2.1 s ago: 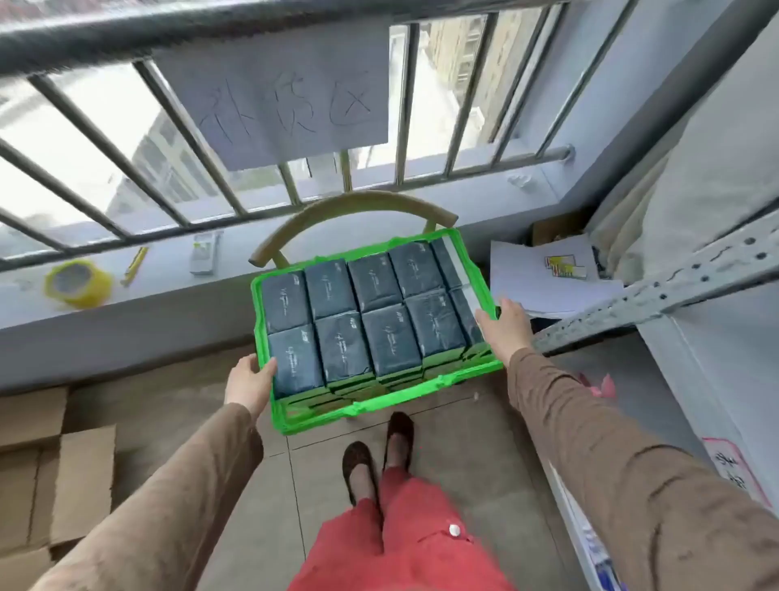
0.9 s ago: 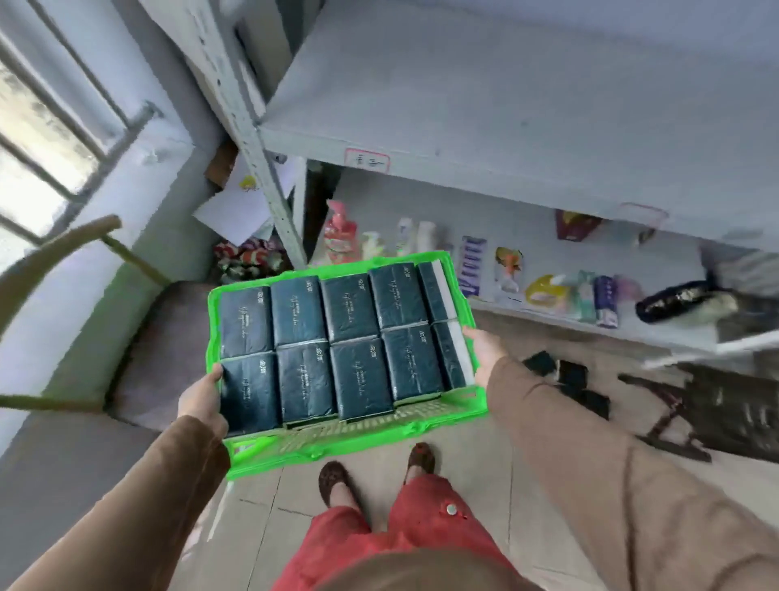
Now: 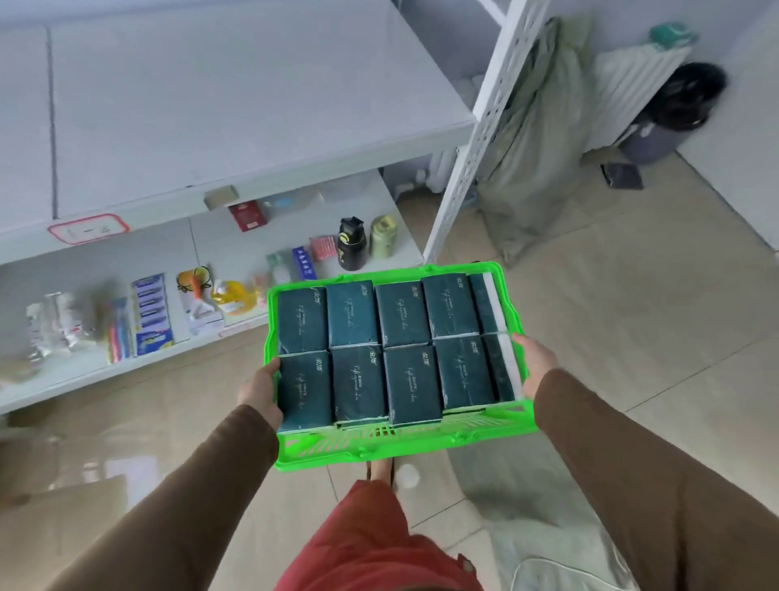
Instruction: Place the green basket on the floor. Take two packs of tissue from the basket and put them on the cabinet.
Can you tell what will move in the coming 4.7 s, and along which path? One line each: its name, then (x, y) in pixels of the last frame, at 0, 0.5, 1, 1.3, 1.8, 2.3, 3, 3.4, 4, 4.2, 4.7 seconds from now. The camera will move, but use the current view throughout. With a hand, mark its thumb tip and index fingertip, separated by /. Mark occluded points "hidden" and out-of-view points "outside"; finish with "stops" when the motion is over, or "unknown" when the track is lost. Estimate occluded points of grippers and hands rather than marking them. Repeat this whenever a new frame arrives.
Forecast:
green plastic basket: (399, 363) (472, 298) (475, 283) (469, 279) stops
dark green tissue pack: (302, 319) (399, 266) (408, 263) (415, 259) (418, 265) (419, 265) (79, 245) outside outside outside outside
dark green tissue pack: (352, 313) (440, 252) (446, 248) (454, 239) (441, 245) (443, 239) (187, 193) outside outside outside outside
dark green tissue pack: (304, 390) (408, 320) (421, 311) (434, 308) stops
dark green tissue pack: (358, 383) (450, 307) (458, 294) (466, 293) stops
dark green tissue pack: (402, 313) (475, 252) stops
dark green tissue pack: (413, 384) (492, 304) (493, 288) stops
dark green tissue pack: (450, 305) (510, 240) (505, 232) stops
dark green tissue pack: (464, 372) (526, 294) (520, 278) stops
dark green tissue pack: (487, 302) (536, 238) (524, 228) stops
dark green tissue pack: (503, 366) (556, 281) (546, 263) stops
left hand: (280, 357)/(284, 369) (390, 292)/(387, 306) (408, 296)/(408, 299) (414, 278)/(390, 266) (416, 283)/(407, 250) (420, 265)/(407, 239) (77, 263)/(39, 242) outside outside outside outside
right hand: (508, 335)/(511, 345) (556, 252)/(560, 262) (541, 239)/(543, 259) (494, 249)/(491, 242) (438, 256)/(438, 259) (431, 242)/(438, 257) (207, 230)/(224, 217) outside outside outside outside

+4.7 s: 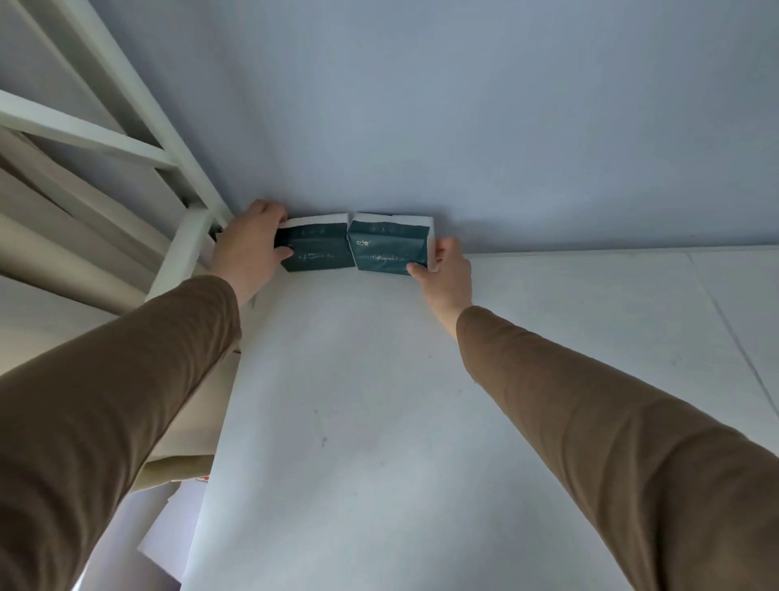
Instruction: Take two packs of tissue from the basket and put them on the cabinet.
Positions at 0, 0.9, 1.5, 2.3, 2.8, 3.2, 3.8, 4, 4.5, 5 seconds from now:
dark green tissue pack: outside outside outside outside outside outside outside outside (417, 414) (313, 292)
dark green tissue pack: outside outside outside outside outside outside outside outside (588, 388) (402, 286)
left hand: (291, 248)/(285, 224) (674, 437)/(678, 400) outside outside outside outside outside outside (377, 418)/(350, 381) (293, 291)/(283, 264)
right hand: (409, 266)/(429, 254) outside outside outside outside outside outside outside (583, 390)/(589, 347) (428, 297)/(440, 275)

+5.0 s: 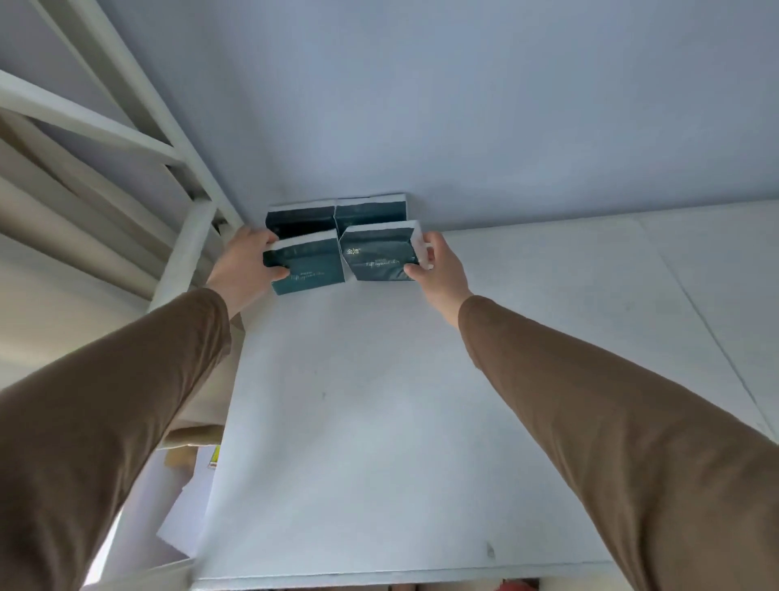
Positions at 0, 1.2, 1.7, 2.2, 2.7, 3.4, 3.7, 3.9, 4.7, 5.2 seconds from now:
dark green tissue pack: (306, 262) (303, 240) stops
dark green tissue pack: (382, 251) (373, 235) stops
dark green tissue pack: outside outside outside outside outside outside outside outside (506, 492) (308, 315)
dark green tissue pack: outside outside outside outside outside outside outside outside (671, 467) (420, 310)
left hand: (289, 267)/(279, 245) (644, 385)/(650, 352) outside outside outside outside outside outside (465, 515)/(441, 472) (287, 328)/(271, 303)
right hand: (409, 266)/(418, 247) (762, 444)/(760, 406) outside outside outside outside outside outside (700, 489)/(699, 442) (444, 331)/(456, 305)

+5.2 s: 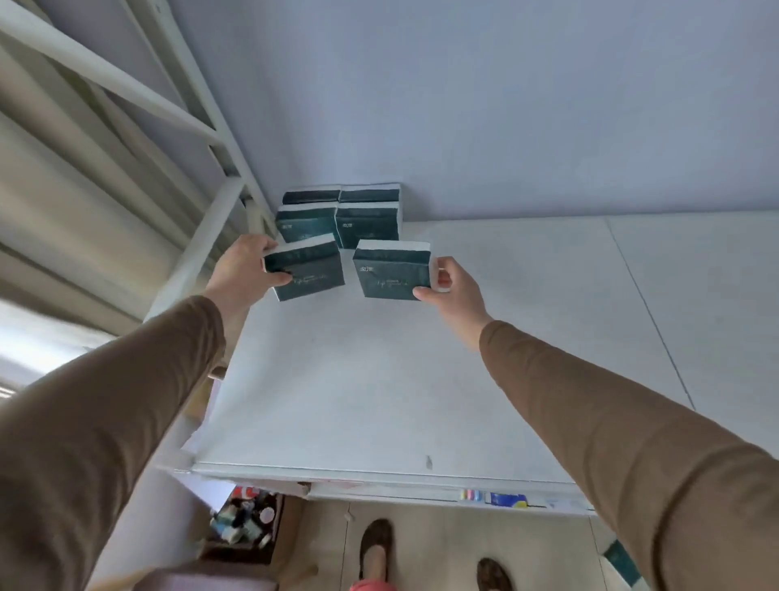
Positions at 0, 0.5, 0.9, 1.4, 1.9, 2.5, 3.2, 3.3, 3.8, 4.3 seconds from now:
dark green tissue pack: (306, 267) (303, 244) (310, 242) stops
dark green tissue pack: (393, 269) (363, 244) (365, 240) stops
left hand: (289, 278)/(278, 257) (290, 253)/(284, 228) (293, 250)/(285, 221) (449, 296)/(455, 265) outside outside outside outside outside outside
right hand: (414, 292)/(427, 273) (382, 264)/(394, 249) (381, 260)/(399, 240) (534, 329)/(549, 301) outside outside outside outside outside outside

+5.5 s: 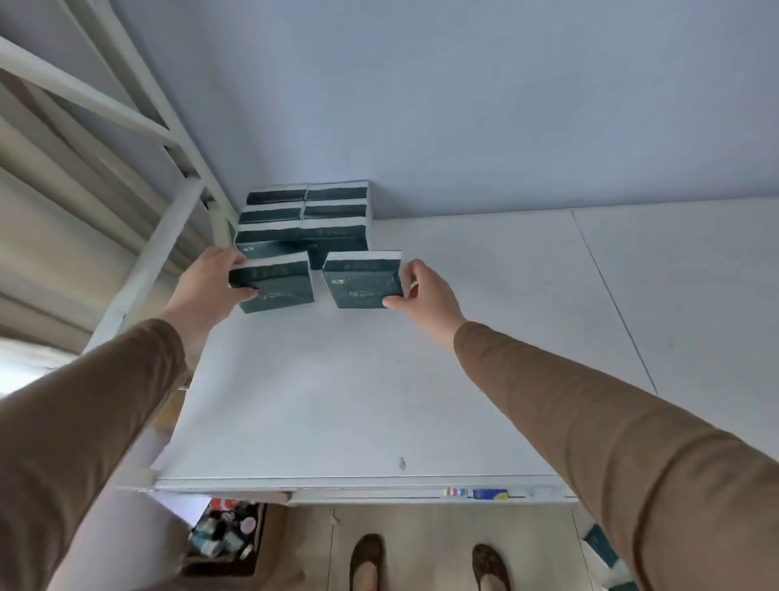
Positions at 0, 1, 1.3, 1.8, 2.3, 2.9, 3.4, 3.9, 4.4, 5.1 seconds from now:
dark green tissue pack: (273, 283) (267, 264) stops
dark green tissue pack: (364, 279) (336, 262) stops
dark green tissue pack: outside outside outside outside outside outside outside outside outside (326, 318)
dark green tissue pack: outside outside outside outside outside outside outside outside outside (431, 300)
left hand: (256, 292)/(248, 267) (339, 287)/(344, 254) (524, 361)/(533, 326) outside outside outside outside outside outside (300, 330)/(289, 293)
right hand: (385, 303)/(407, 291) (429, 305)/(441, 282) (610, 402)/(622, 376) outside outside outside outside outside outside (450, 323)/(474, 306)

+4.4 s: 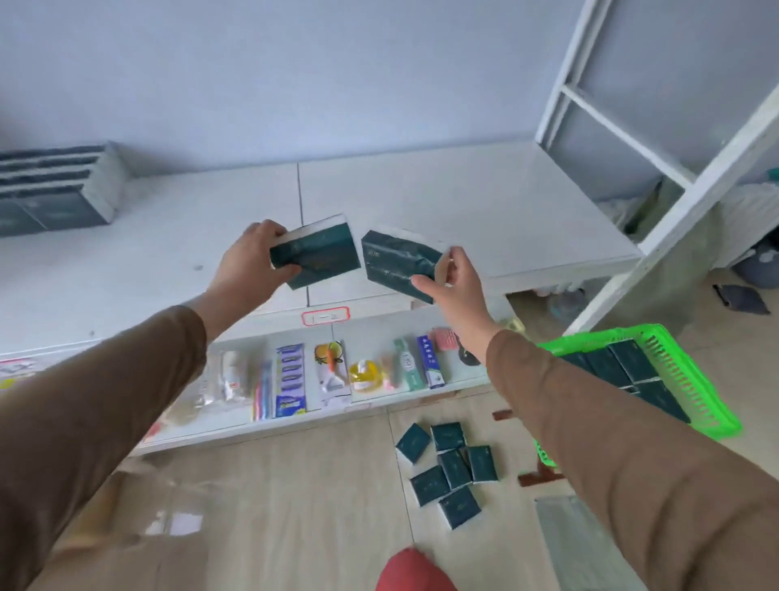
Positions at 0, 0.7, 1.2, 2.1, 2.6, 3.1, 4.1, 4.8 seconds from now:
dark green tissue pack: (316, 251) (6, 220) outside outside hidden hidden hidden hidden
dark green tissue pack: (403, 263) (88, 198) (41, 213) (18, 209) hidden hidden hidden hidden
dark green tissue pack: (576, 426) (576, 426) (576, 426) (576, 426) (576, 426) (576, 426) (567, 428) (593, 419)
left hand: (295, 268)/(284, 240) outside outside (83, 232)/(89, 209) (355, 302)/(368, 280) (521, 360)/(531, 343) (539, 391)/(555, 363) (545, 357)/(558, 356)
right hand: (413, 281)/(441, 277) (129, 223)/(140, 207) (85, 234)/(98, 225) (141, 236)/(151, 222) (390, 333)/(401, 325) (564, 401)/(581, 391) (569, 425)/(573, 451) (598, 421)/(605, 437)

